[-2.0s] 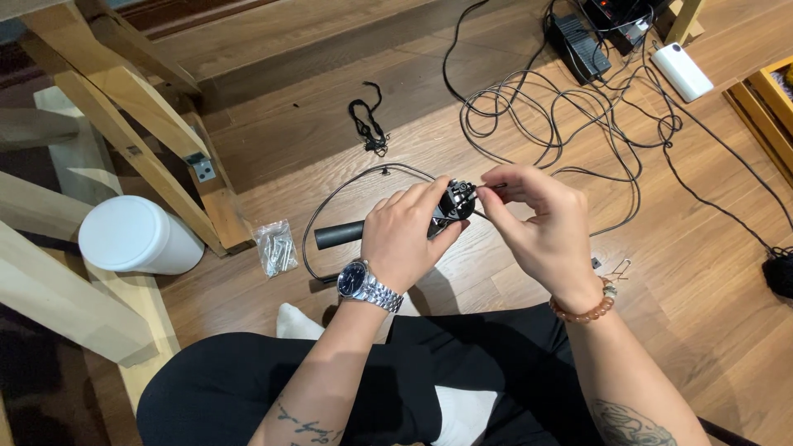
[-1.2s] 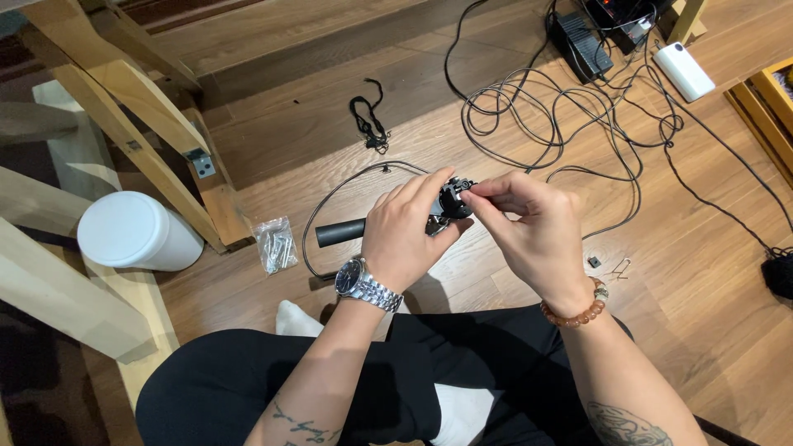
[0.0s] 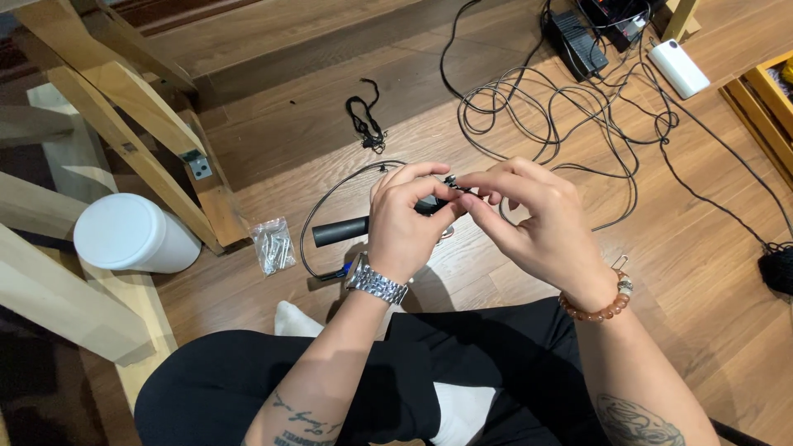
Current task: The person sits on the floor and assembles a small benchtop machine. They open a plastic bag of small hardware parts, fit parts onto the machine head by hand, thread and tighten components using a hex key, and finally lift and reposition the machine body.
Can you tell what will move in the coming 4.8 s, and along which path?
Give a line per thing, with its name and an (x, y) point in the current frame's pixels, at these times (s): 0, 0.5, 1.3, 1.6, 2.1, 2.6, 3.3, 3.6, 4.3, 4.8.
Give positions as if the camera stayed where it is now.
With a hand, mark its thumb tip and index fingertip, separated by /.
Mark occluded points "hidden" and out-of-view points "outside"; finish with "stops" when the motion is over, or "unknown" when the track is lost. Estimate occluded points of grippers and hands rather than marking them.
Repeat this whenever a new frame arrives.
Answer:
black hex key: (466, 191) (460, 189) (423, 162) (423, 163) (430, 167) stops
left hand: (465, 200)/(459, 199) (466, 205)/(467, 198) (441, 172)/(439, 162) (443, 172)/(441, 165) (448, 177)/(447, 168) stops
right hand: (468, 200)/(458, 183) (506, 184)/(495, 168) (466, 203)/(471, 197) (468, 203)/(469, 196) (467, 202)/(474, 198) (467, 208)/(470, 196) (484, 201)/(481, 191) (458, 216)/(458, 203) stops

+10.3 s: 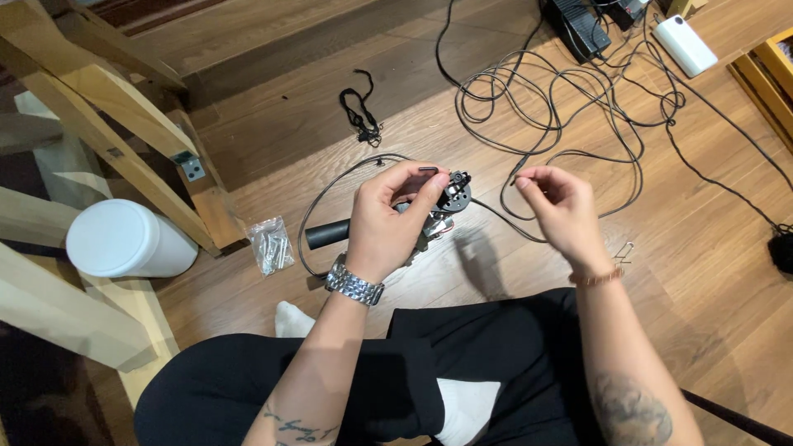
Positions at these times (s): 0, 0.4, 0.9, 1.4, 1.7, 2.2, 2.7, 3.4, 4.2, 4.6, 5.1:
black and metal tufting machine with handle: (431, 216) (434, 217) (443, 217) (446, 218) (445, 218) (447, 218) (448, 217) (453, 216) (446, 217) (437, 208) (426, 217)
black hex key: (428, 170) (429, 169) (432, 170) (433, 171) (432, 171) (433, 171) (434, 171) (446, 161) (500, 155) (495, 158) (466, 200)
small dark screw: (513, 180) (596, 244) (585, 250) (583, 251) (581, 247) (581, 254) (585, 251) (594, 250) stops
left hand: (443, 179)/(446, 168) (446, 179)/(447, 168) (449, 176)/(450, 169) (452, 177)/(453, 169) (452, 176)/(453, 168) (453, 177)/(454, 170) (453, 176)/(454, 171) (462, 172)/(460, 164) (484, 216)/(458, 150) (467, 218)/(445, 175) (443, 246)/(444, 196)
right hand: (518, 181)/(517, 175) (597, 243)/(597, 247) (586, 258)/(584, 250) (583, 260)/(582, 248) (585, 255)/(583, 241) (576, 264)/(580, 259) (585, 261)/(589, 256) (624, 219)/(624, 203) (507, 148)/(504, 138) (495, 161)/(494, 147) (482, 204)/(472, 199)

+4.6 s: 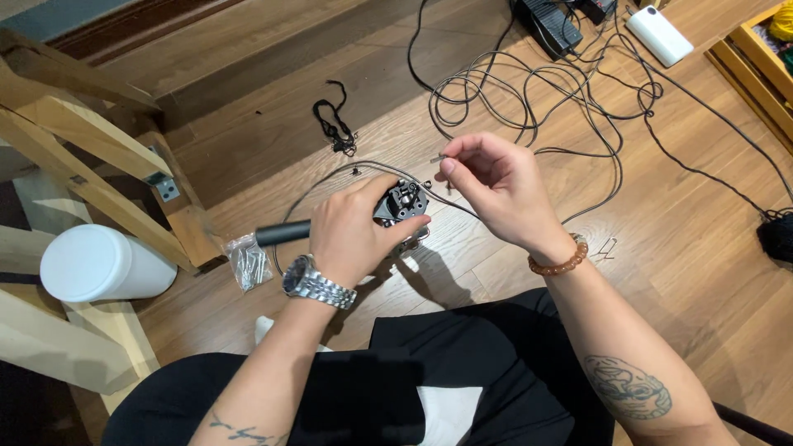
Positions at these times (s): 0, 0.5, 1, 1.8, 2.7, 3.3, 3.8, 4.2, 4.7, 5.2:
black and metal tufting machine with handle: (392, 216) (379, 225) stops
black hex key: (442, 164) (415, 207) (409, 212) (403, 220) (406, 214) (390, 195) stops
left hand: (422, 224)/(398, 182) (397, 254)/(398, 204) (395, 253)/(394, 204) (408, 242)/(387, 208) stops
right hand: (442, 166)/(441, 152) (431, 211)/(421, 205) (422, 219)/(415, 219) (413, 230)/(416, 234) (436, 215)/(430, 224) (409, 198)/(394, 202) (410, 192)/(400, 198) (415, 203)/(420, 208) (413, 201)/(429, 209) (420, 188)/(425, 204)

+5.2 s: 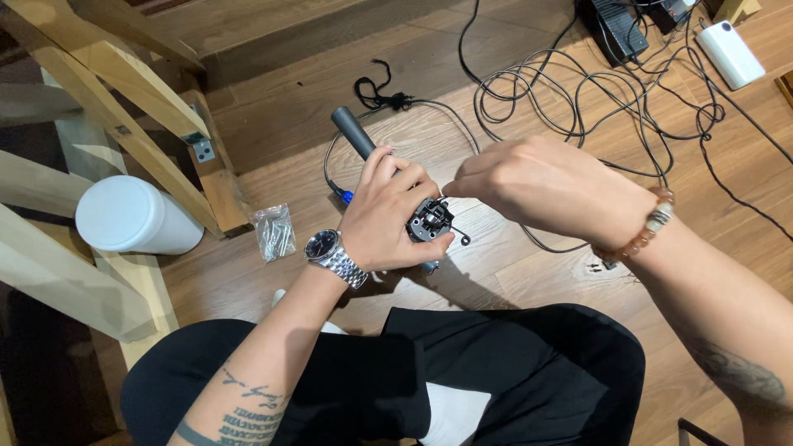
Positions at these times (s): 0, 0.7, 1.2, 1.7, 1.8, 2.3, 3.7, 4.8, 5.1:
black hex key: (442, 196) (434, 167) (437, 186) (429, 192) (428, 192) (433, 198) (440, 189) (433, 191) (445, 184)
left hand: (454, 238)/(432, 203) (451, 238)/(430, 201) (453, 238)/(430, 201) (449, 242)/(431, 201) (449, 243)/(431, 201) (442, 223)/(443, 186) (442, 203)/(432, 201) (438, 201)/(449, 200) (448, 195)/(433, 203)
right hand: (474, 188)/(476, 206) (438, 166)/(425, 155) (444, 193)/(433, 174) (440, 198)/(425, 186) (441, 199)/(426, 188) (458, 200)/(427, 188) (433, 207)/(425, 184) (434, 202)/(423, 186) (433, 203)/(431, 180)

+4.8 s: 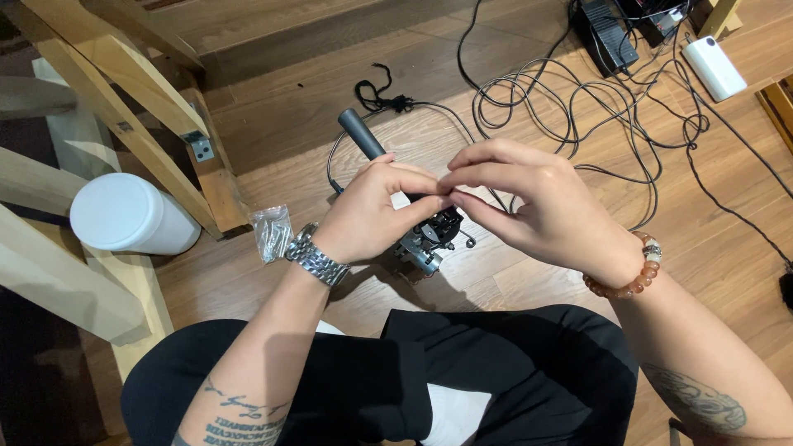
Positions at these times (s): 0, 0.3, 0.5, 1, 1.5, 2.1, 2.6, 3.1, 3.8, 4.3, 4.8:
black hex key: (449, 191) (460, 185) (452, 180) (467, 194) (479, 209) (469, 212) (466, 218) (470, 217) (469, 213) (474, 209) (480, 206)
left hand: (451, 201)/(461, 201) (460, 196)/(445, 203) (458, 193)/(448, 194) (440, 216)/(446, 202) (437, 202)/(434, 203) (445, 194)/(437, 201) (435, 194)/(436, 207) (444, 198)/(437, 204) (442, 211)/(438, 205) stops
right hand: (453, 201)/(442, 186) (452, 202)/(450, 180) (450, 199)/(446, 172) (475, 189)/(477, 173) (487, 208)/(490, 195) (474, 222)/(476, 214) (469, 224)/(467, 220) (475, 228)/(469, 209) (465, 217)/(471, 211) (467, 217)/(484, 199) (466, 214)/(482, 194)

